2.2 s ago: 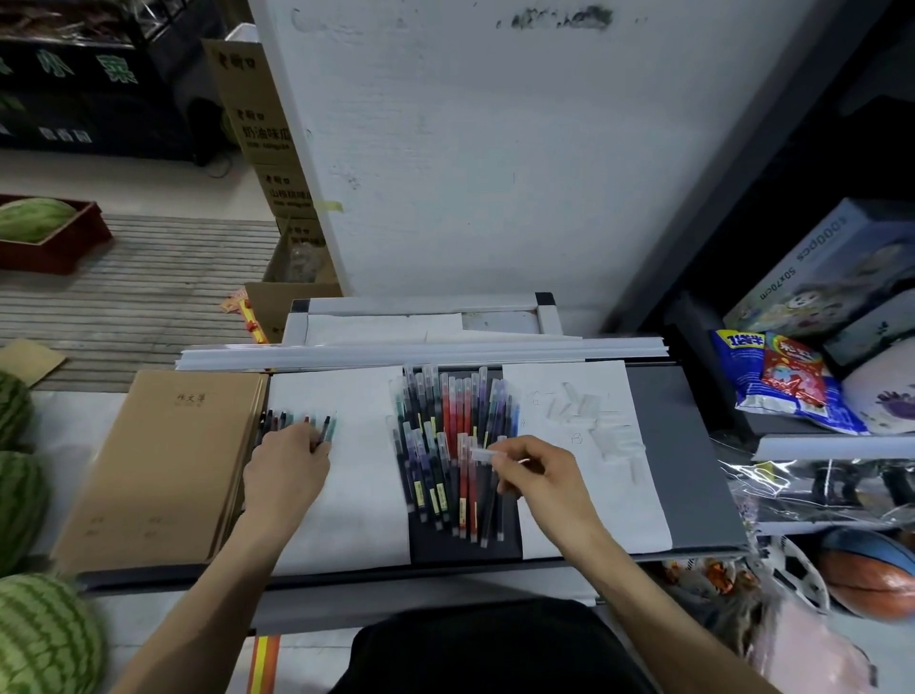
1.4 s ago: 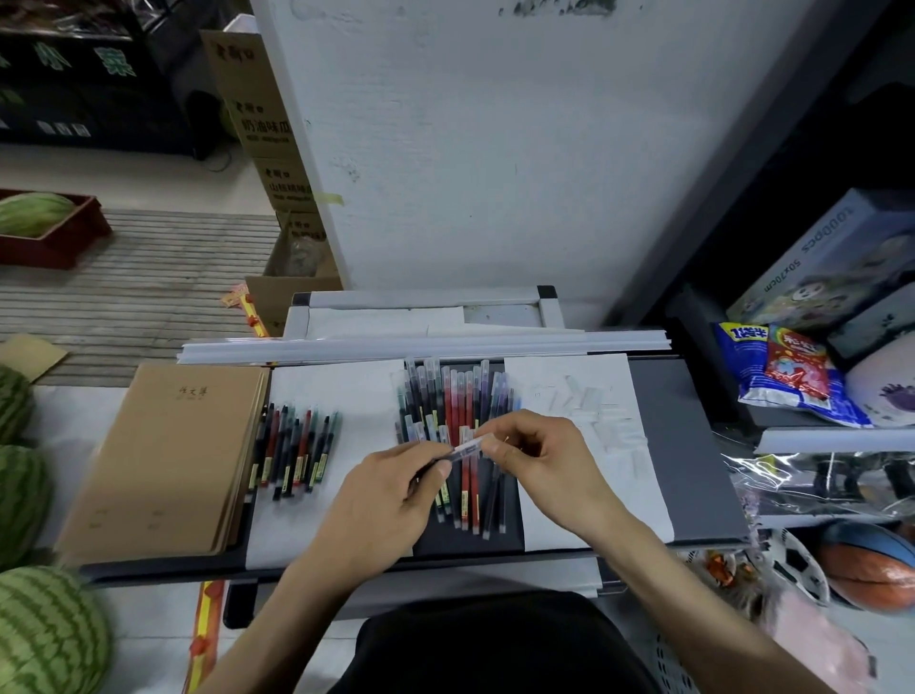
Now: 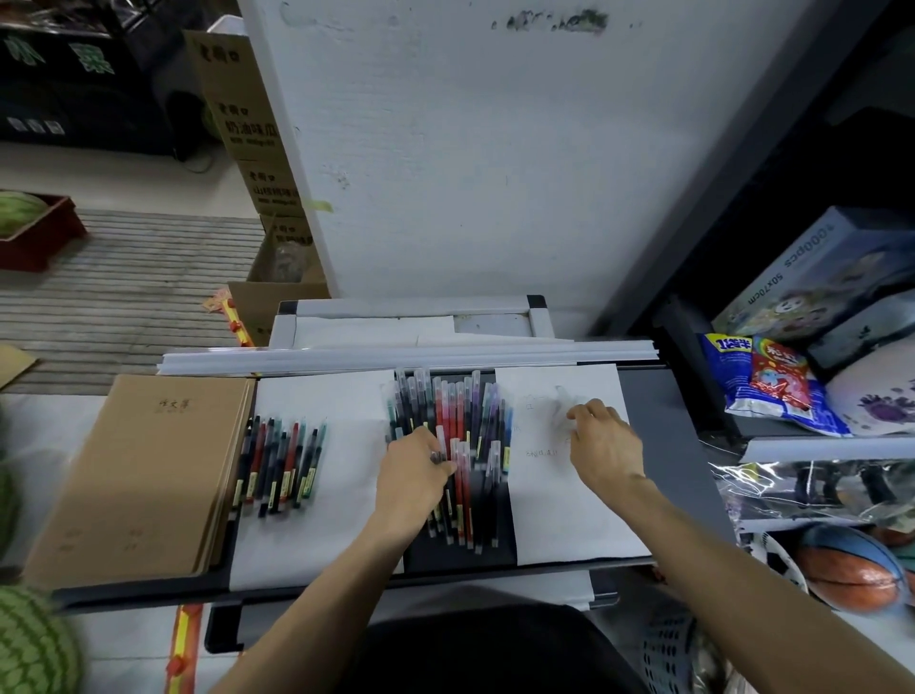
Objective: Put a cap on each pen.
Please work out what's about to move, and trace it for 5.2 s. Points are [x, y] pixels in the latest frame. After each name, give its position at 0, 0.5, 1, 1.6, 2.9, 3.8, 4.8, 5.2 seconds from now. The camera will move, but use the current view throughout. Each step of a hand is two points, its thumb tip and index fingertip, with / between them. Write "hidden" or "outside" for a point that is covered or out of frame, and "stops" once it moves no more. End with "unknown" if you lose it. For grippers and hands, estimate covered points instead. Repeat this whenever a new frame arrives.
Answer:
green pen: [313, 462] [313, 462] [329, 443] [441, 462] [488, 477] [512, 501] [513, 512] [513, 512]
clear pen cap: hidden [555, 423] [486, 450] [495, 441] [503, 458] [509, 449] [511, 469] [511, 469]
black pen: hidden hidden hidden [318, 468] [318, 468] [321, 452] [337, 470] [363, 465]
left hand: [448, 459]/[437, 450] [389, 453]/[390, 446] [321, 450]/[315, 454] [426, 467]/[439, 474] [467, 470]/[474, 473] [314, 468]/[314, 465] [332, 489]/[318, 502] [353, 472]/[352, 493]
right hand: [586, 435]/[574, 413] [570, 435]/[562, 427] [488, 455]/[486, 450] [493, 446]/[490, 421] [492, 465]/[496, 441] [496, 445]/[509, 449] [604, 455]/[605, 446] [589, 453]/[587, 454]

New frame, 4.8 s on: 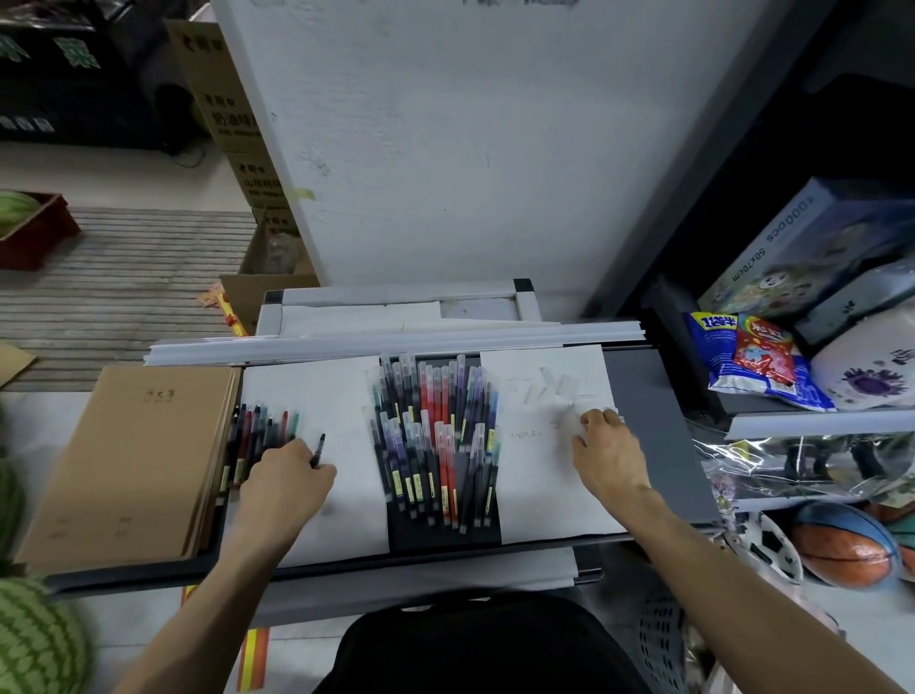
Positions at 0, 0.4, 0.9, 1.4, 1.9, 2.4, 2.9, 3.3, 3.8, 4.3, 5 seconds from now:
black pen: [317, 452] [342, 447] [420, 458] [412, 459] [409, 459] [430, 456] [410, 420] [435, 411] [445, 405] hidden hidden
clear pen cap: [583, 424] [568, 429] [467, 437] [471, 432] [469, 422] [459, 432] [421, 392] [433, 378] [445, 375] hidden hidden
clear pen cap: hidden hidden hidden hidden hidden hidden hidden hidden [594, 427] [516, 433] [462, 466]
left hand: [317, 472]/[304, 485] [337, 456]/[336, 476] [432, 454]/[436, 466] [422, 455]/[427, 474] [424, 451]/[439, 460] [437, 452]/[449, 491] [420, 406]/[424, 404] [440, 408]/[430, 417] [450, 406]/[443, 398] [352, 439]/[353, 426] [295, 446]/[290, 455]
right hand: [589, 435]/[590, 426] [572, 432]/[572, 434] [480, 437]/[473, 440] [478, 440]/[458, 436] [457, 425]/[447, 436] [450, 446]/[429, 442] [514, 450]/[514, 441] [601, 465]/[588, 432] [613, 453]/[591, 432] [520, 441]/[515, 430] [457, 472]/[454, 461]

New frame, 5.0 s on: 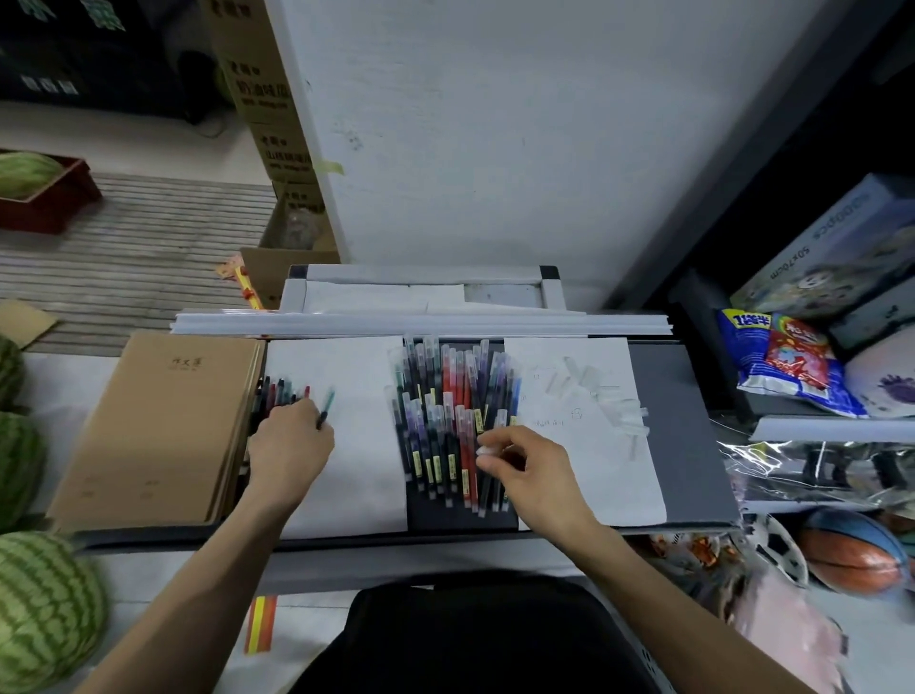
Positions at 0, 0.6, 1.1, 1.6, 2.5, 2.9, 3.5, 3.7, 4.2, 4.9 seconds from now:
green pen: [325, 411] [462, 451] [464, 458] [476, 455] [492, 393] [494, 395] hidden hidden hidden hidden
clear pen cap: [486, 451] [507, 427] [501, 422] [494, 428] [491, 367] [488, 373] hidden hidden hidden hidden
red pen: [306, 393] [306, 393] [306, 393] [306, 393] [306, 393] [306, 393] [306, 393] [311, 397] [321, 404] [462, 461]
clear pen cap: hidden hidden hidden hidden hidden [635, 437] [553, 428] [521, 426] [518, 434] [504, 422]
left hand: [317, 421]/[312, 430] [461, 447]/[468, 457] [458, 445]/[468, 457] [466, 443]/[482, 469] [490, 398]/[478, 413] [489, 397]/[475, 409] [370, 418]/[368, 413] [319, 420]/[312, 404] [303, 422]/[303, 427] [452, 449]/[468, 466]
right hand: [481, 456]/[478, 445] [520, 415]/[504, 413] [517, 408]/[501, 408] [500, 414]/[486, 414] [624, 464]/[636, 443] [630, 463]/[630, 448] [551, 434]/[543, 424] [523, 430]/[522, 427] [515, 434]/[517, 439] [504, 427]/[499, 404]

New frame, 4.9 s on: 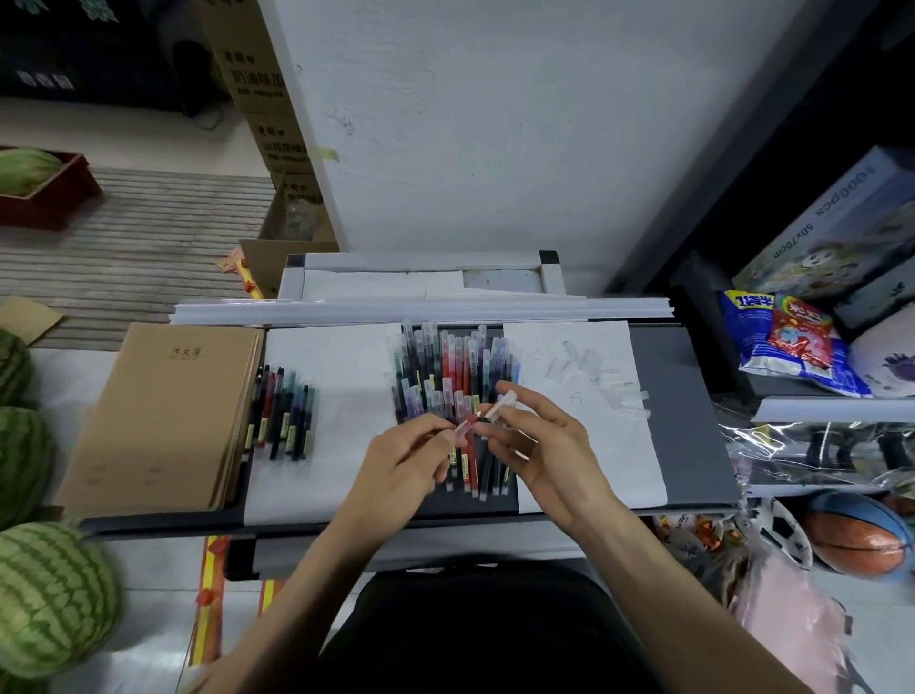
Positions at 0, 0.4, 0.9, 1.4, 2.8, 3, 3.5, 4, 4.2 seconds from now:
red pen: [452, 436] [461, 437] [450, 449] [438, 460] [380, 434] [398, 432] stops
clear pen cap: [502, 405] [502, 399] [478, 415] [465, 420] [382, 395] stops
green pen: [306, 422] [306, 422] [306, 422] [306, 422] [306, 422] [306, 422] [310, 406] [422, 403] [447, 405]
clear pen cap: hidden hidden hidden hidden hidden [545, 357] [482, 387] [501, 385] [493, 395]
left hand: [450, 432]/[465, 449] [456, 433]/[473, 454] [453, 435]/[472, 464] [446, 441]/[469, 461] [390, 424]/[386, 425] [354, 427]/[350, 416] [307, 418]/[302, 434] [420, 408]/[428, 425] [448, 404]/[455, 421]
right hand: [502, 409]/[497, 387] [503, 402]/[496, 388] [481, 416]/[468, 409] [468, 422]/[463, 397] [552, 368]/[555, 356] [553, 370]/[550, 347] [480, 396]/[479, 376] [497, 391]/[489, 368] [505, 397]/[482, 382]

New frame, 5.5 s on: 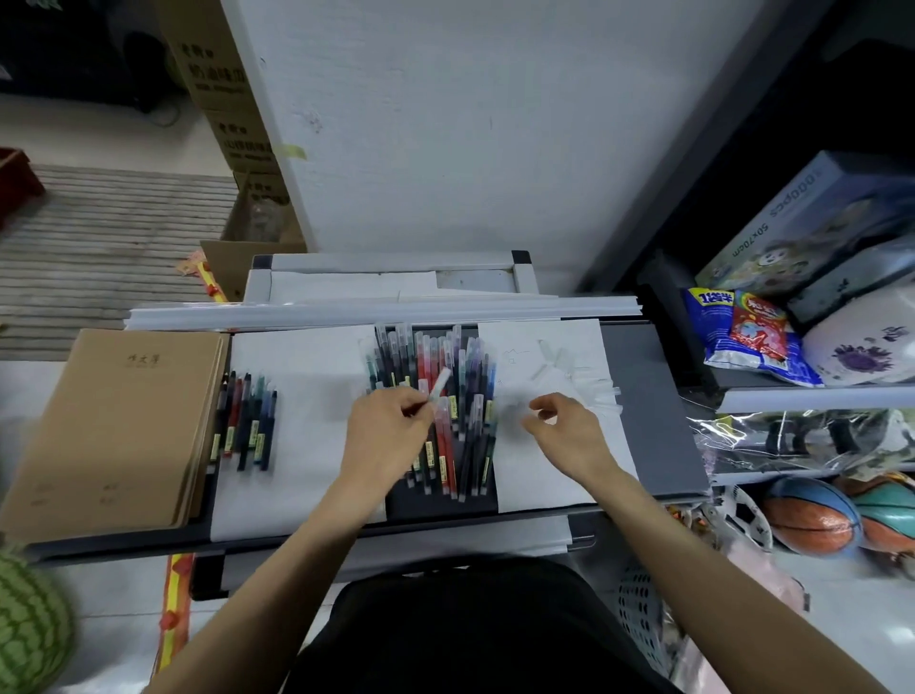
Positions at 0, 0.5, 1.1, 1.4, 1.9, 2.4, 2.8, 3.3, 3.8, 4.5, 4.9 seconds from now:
green pen: [426, 405] [410, 368] [413, 365] hidden hidden hidden hidden hidden hidden hidden hidden
clear pen cap: [442, 381] [404, 334] [404, 334] hidden hidden hidden hidden hidden hidden hidden hidden
black pen: [267, 431] [267, 431] [267, 431] [267, 431] [271, 403] [324, 401] [402, 385] [426, 383] [433, 392] [401, 374] [403, 386]
clear pen cap: hidden hidden [534, 377] [479, 385] [443, 388] [450, 386] [472, 375] [476, 374] [468, 387] [417, 354] [402, 352]
left hand: [433, 403]/[436, 405] [439, 376]/[421, 386] [431, 370]/[421, 369] [358, 397]/[352, 386] [268, 429]/[265, 440] [331, 408]/[327, 411] [421, 385]/[419, 383] [442, 382]/[439, 372] [452, 385]/[453, 380] [402, 371]/[414, 372] [406, 373]/[399, 385]
right hand: [528, 415]/[532, 406] [562, 391]/[556, 364] [534, 378]/[533, 368] [482, 384]/[486, 384] [436, 383]/[445, 392] [451, 383]/[453, 389] [473, 372]/[468, 371] [476, 373]/[472, 373] [477, 385]/[468, 385] [489, 387]/[485, 387] [565, 376]/[556, 355]

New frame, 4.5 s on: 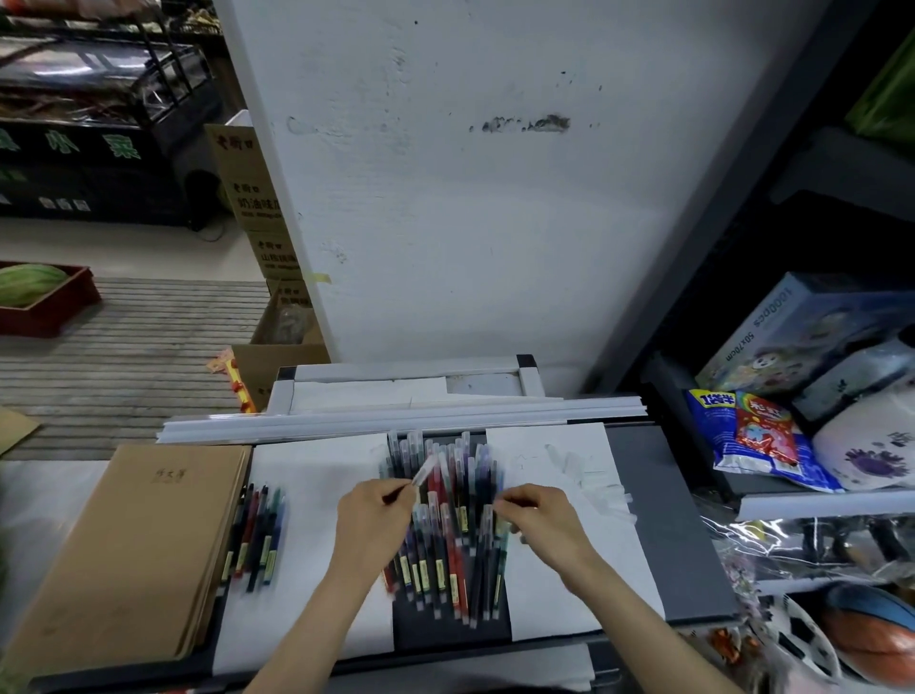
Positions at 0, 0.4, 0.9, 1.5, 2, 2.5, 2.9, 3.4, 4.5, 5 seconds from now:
clear pen cap: [426, 468] [412, 463] [405, 452] hidden hidden hidden hidden hidden hidden hidden
blue pen: [273, 544] [273, 544] [273, 544] [279, 513] [318, 516] [402, 524] [408, 524] [406, 532] [376, 535] hidden
clear pen cap: hidden hidden [545, 458] [520, 493] [453, 516] [478, 503] [468, 505] [457, 517] hidden hidden
left hand: [411, 485]/[424, 486] [416, 484]/[409, 497] [419, 475]/[403, 469] [277, 519]/[274, 519] [331, 518]/[324, 518] [411, 523]/[424, 511] [422, 518]/[434, 508] [430, 527]/[445, 512] [377, 506]/[371, 510] [346, 526]/[342, 523]
right hand: [496, 501]/[492, 501] [574, 485]/[563, 461] [567, 474]/[544, 453] [532, 493]/[517, 492] [453, 513]/[449, 503] [463, 513]/[465, 509] [480, 504]/[461, 511] [463, 516]/[459, 516] [591, 522]/[587, 491] [629, 522]/[613, 501]

